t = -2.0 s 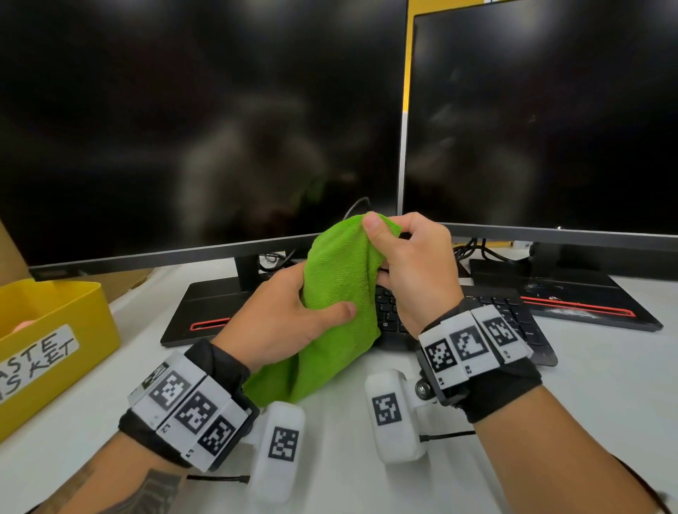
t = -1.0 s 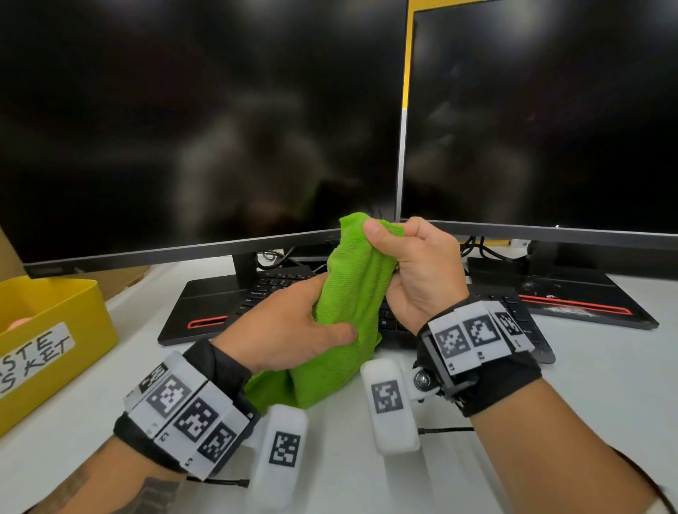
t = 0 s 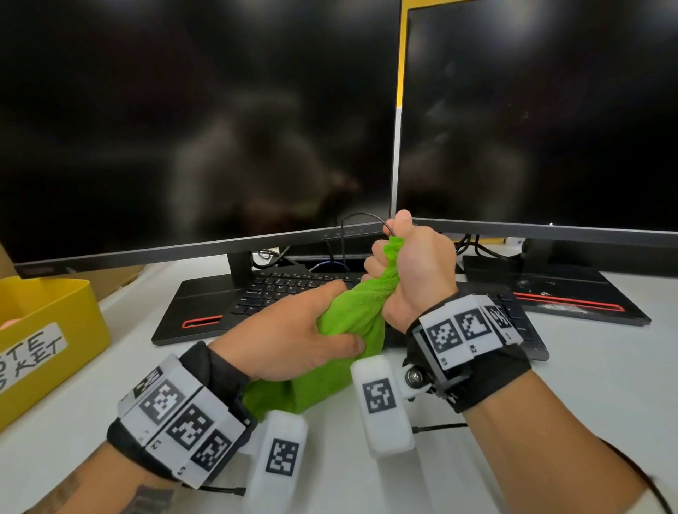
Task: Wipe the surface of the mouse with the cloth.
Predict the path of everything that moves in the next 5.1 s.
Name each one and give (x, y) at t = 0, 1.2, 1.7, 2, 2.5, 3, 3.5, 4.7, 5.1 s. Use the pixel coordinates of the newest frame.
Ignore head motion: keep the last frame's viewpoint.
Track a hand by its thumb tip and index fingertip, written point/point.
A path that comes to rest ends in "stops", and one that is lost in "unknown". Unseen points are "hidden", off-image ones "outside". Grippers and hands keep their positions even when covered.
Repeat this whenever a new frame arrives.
green cloth: (347, 322) (348, 324) (366, 325) (379, 339) (399, 338) (392, 348) (388, 323) (364, 339) (360, 340)
black wired mouse: hidden hidden (314, 325) (279, 311) (257, 306) (243, 261) (277, 271) (316, 254) (295, 251)
left hand: (369, 341)/(354, 326) (352, 327)/(387, 282) (360, 299)/(346, 322) (313, 290)/(316, 313) (298, 271)/(293, 302) (245, 208)/(259, 239) (276, 228)/(303, 252) (311, 245)/(327, 243) (319, 253)/(317, 237)
right hand: (395, 217)/(388, 232) (456, 189)/(436, 229) (490, 199)/(472, 237) (522, 206)/(494, 226) (520, 207)/(505, 220) (432, 250)/(442, 252) (422, 253)/(406, 236) (339, 250)/(340, 234) (338, 242)/(333, 223)

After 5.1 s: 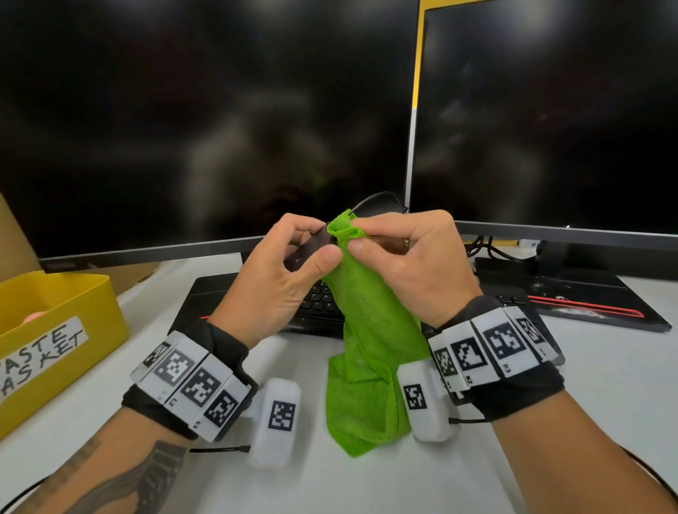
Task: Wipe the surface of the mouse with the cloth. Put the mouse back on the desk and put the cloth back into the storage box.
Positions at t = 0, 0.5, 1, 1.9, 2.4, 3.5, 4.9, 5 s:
green cloth: (373, 339) (374, 340) (376, 335) (375, 337) (372, 342) (369, 349) (569, 239) (565, 262)
black wired mouse: (309, 250) (313, 256) (312, 251) (322, 281) (314, 290) (312, 272) (436, 254) (455, 255)
left hand: (333, 252)/(331, 236) (347, 258)/(331, 242) (341, 262)/(324, 235) (298, 217)/(349, 248) (301, 218)/(338, 233) (274, 221)/(316, 246) (398, 200)/(430, 227) (419, 202)/(451, 228)
right hand: (352, 241)/(348, 223) (355, 247)/(338, 231) (378, 242)/(367, 241) (355, 237)/(348, 222) (342, 252)/(338, 241) (348, 301)/(353, 263) (611, 228)/(628, 242) (594, 249)/(607, 252)

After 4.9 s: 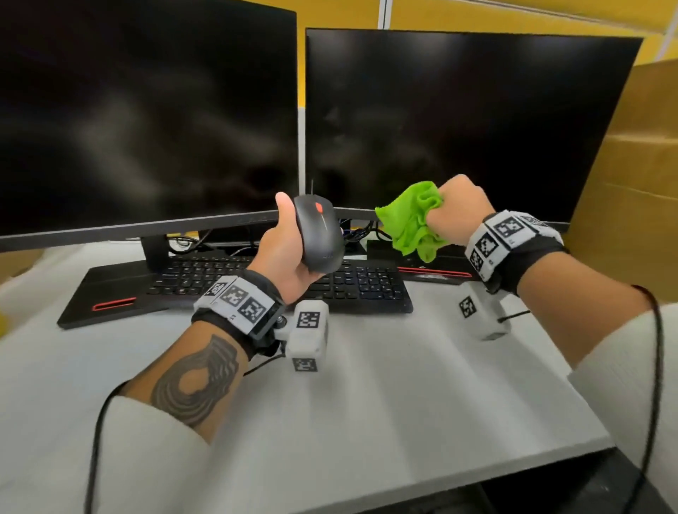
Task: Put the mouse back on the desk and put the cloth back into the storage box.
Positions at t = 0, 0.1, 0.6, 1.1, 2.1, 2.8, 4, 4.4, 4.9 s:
green cloth: (411, 219) (414, 237) (397, 258) (415, 267) (420, 251) (423, 270) (436, 249) (336, 242) (292, 310)
black wired mouse: (319, 233) (334, 234) (344, 247) (343, 246) (337, 246) (336, 248) (333, 248) (283, 233) (263, 224)
left hand: (284, 188)/(315, 212) (301, 190)/(331, 212) (316, 203)/(344, 222) (313, 202)/(342, 222) (304, 200)/(331, 220) (306, 204)/(333, 224) (301, 205)/(332, 224) (242, 195)/(290, 210) (215, 179)/(276, 205)
right hand: (436, 211)/(442, 220) (432, 227)/(439, 229) (420, 263)/(418, 259) (429, 260)/(428, 260) (430, 258)/(429, 250) (437, 260)/(438, 258) (450, 247)/(450, 250) (349, 245)/(335, 226) (277, 287)/(275, 288)

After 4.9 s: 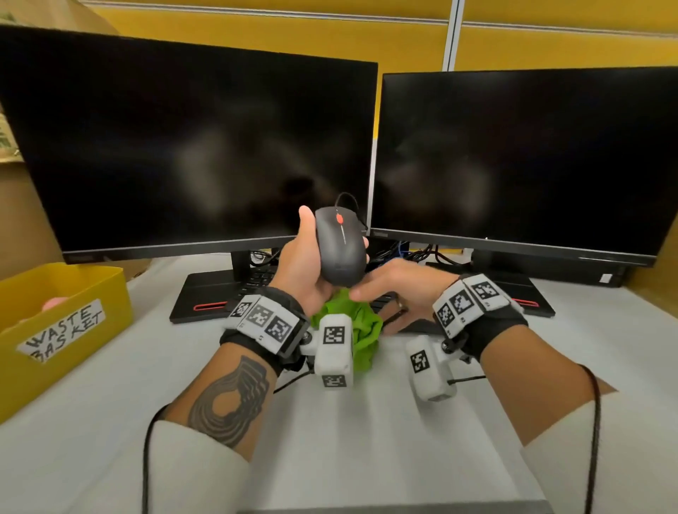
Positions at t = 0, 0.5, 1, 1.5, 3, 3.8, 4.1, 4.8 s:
green cloth: (358, 324) (358, 324) (358, 324) (366, 334) (367, 341) (375, 267) (299, 237) outside
black wired mouse: (340, 246) (374, 258) (402, 249) (460, 285) (489, 286) (497, 295) (503, 301) hidden
left hand: (305, 207)/(352, 229) (335, 221)/(377, 243) (364, 227)/(371, 244) (366, 319)/(373, 321) (364, 330)/(376, 329) (381, 250)/(371, 241) (316, 235)/(310, 217) outside
right hand: (352, 302)/(347, 303) (361, 269)/(391, 222) (370, 281)/(407, 236) (445, 294)/(456, 277) (487, 262)/(510, 259) (373, 283)/(360, 237) (299, 244)/(310, 239) outside

